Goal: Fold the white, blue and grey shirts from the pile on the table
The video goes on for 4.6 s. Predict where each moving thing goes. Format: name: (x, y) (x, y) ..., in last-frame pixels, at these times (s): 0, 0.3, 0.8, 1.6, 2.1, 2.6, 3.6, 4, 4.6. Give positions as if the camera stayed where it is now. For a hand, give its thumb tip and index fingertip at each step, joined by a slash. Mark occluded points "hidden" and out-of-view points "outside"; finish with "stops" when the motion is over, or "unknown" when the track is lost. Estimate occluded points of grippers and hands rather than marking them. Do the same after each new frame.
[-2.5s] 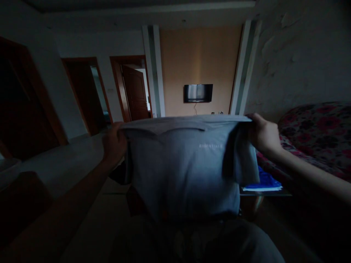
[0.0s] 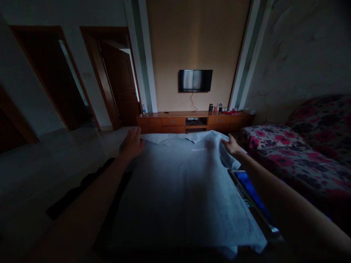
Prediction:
grey T-shirt: (180, 186) (184, 202) (185, 209) (185, 216) (182, 205) (180, 204) (180, 205) (181, 206) (186, 207)
left hand: (145, 140)/(143, 128) (158, 181)/(159, 174) (155, 217)/(155, 201) (135, 203)/(136, 195) (132, 180)/(136, 169) (134, 173)/(123, 169) (117, 176)/(116, 171) unknown
right hand: (218, 139)/(222, 134) (209, 182)/(208, 173) (217, 213)/(217, 198) (221, 219)/(222, 213) (215, 211)/(216, 206) (214, 210)/(215, 205) (215, 211)/(216, 205) stops

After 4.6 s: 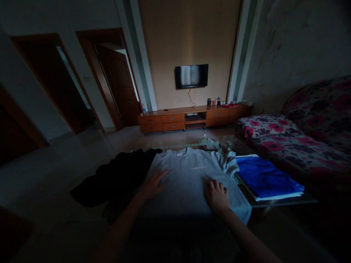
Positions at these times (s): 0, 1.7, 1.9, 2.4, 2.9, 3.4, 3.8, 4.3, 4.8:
left hand: (161, 186)/(167, 171) (160, 186)/(159, 176) (160, 186)/(159, 176) (160, 186)/(159, 176) (167, 187)/(168, 175) (167, 176)/(168, 171) (169, 173)/(166, 165) (164, 167)/(160, 160) (162, 168)/(162, 168)
right hand: (208, 189)/(209, 185) (236, 170)/(236, 164) (217, 180)/(208, 176) (211, 185)/(206, 183) (208, 180)/(207, 178) (199, 176)/(198, 173) (194, 170)/(195, 163) (200, 162)/(205, 155) (204, 164)/(206, 161)

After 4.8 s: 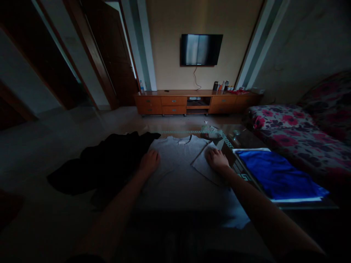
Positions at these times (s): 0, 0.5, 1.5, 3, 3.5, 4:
grey T-shirt: (184, 179) (184, 184) (187, 170) (188, 184) (189, 186) (190, 193)
left hand: (159, 156)/(159, 156) (154, 181)/(153, 167) (164, 152)/(162, 144) (117, 206)/(114, 216) (124, 226)/(124, 225) (121, 247)/(125, 227)
right hand: (209, 155)/(210, 152) (220, 176)/(222, 163) (210, 148)/(217, 142) (258, 205)/(254, 201) unknown

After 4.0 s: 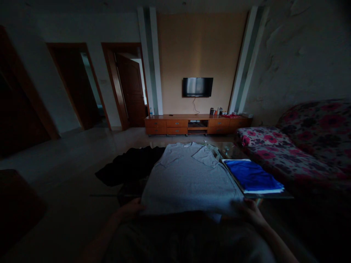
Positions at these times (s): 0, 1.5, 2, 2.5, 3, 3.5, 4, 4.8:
grey T-shirt: (189, 181) (190, 192) (191, 184) (188, 182) stops
left hand: (148, 208)/(148, 203) (120, 210)/(122, 212) (145, 172)/(145, 173) (152, 169)/(153, 170) (170, 176)/(171, 178) (172, 178)/(173, 173) (166, 178)/(167, 173) (152, 176)/(154, 167)
right hand: (241, 204)/(246, 200) (282, 211)/(281, 209) (242, 175)/(242, 176) (229, 172)/(230, 173) (209, 177)/(207, 180) (205, 177)/(204, 171) (207, 178)/(207, 172) (230, 178)/(230, 174)

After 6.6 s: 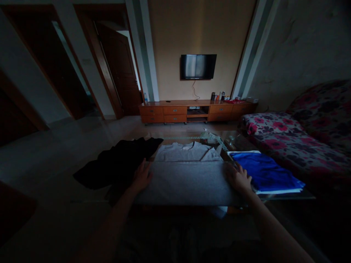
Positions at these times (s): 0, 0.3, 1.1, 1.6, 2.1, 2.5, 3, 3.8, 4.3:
left hand: (151, 172)/(151, 162) (162, 180)/(161, 171) (179, 183)/(178, 172) (174, 188)/(172, 173) (154, 183)/(153, 174) (181, 175)/(181, 165) (167, 172)/(164, 163) (156, 171)/(152, 163) (155, 171)/(152, 162)
right hand: (230, 171)/(230, 163) (216, 176)/(218, 170) (195, 177)/(200, 168) (199, 182)/(202, 170) unknown

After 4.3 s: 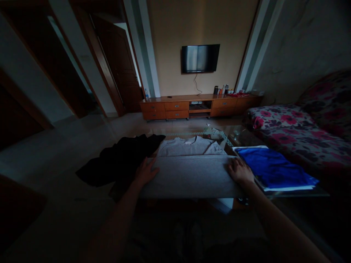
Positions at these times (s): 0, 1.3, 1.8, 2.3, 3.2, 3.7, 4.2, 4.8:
grey T-shirt: (191, 169) (193, 170) (191, 170) (191, 172) (190, 174) (191, 170) (191, 178) (192, 179)
left hand: (157, 168)/(154, 159) (185, 182)/(185, 170) (162, 183)/(159, 170) (156, 187)/(152, 174) (164, 144)/(161, 141) (162, 141)/(163, 139) (150, 176)/(156, 173) (164, 182)/(173, 177)
right hand: (230, 165)/(234, 159) (196, 179)/(197, 166) (226, 177)/(227, 166) (230, 182)/(229, 171) (213, 143)/(213, 139) (216, 138)/(214, 136) unknown

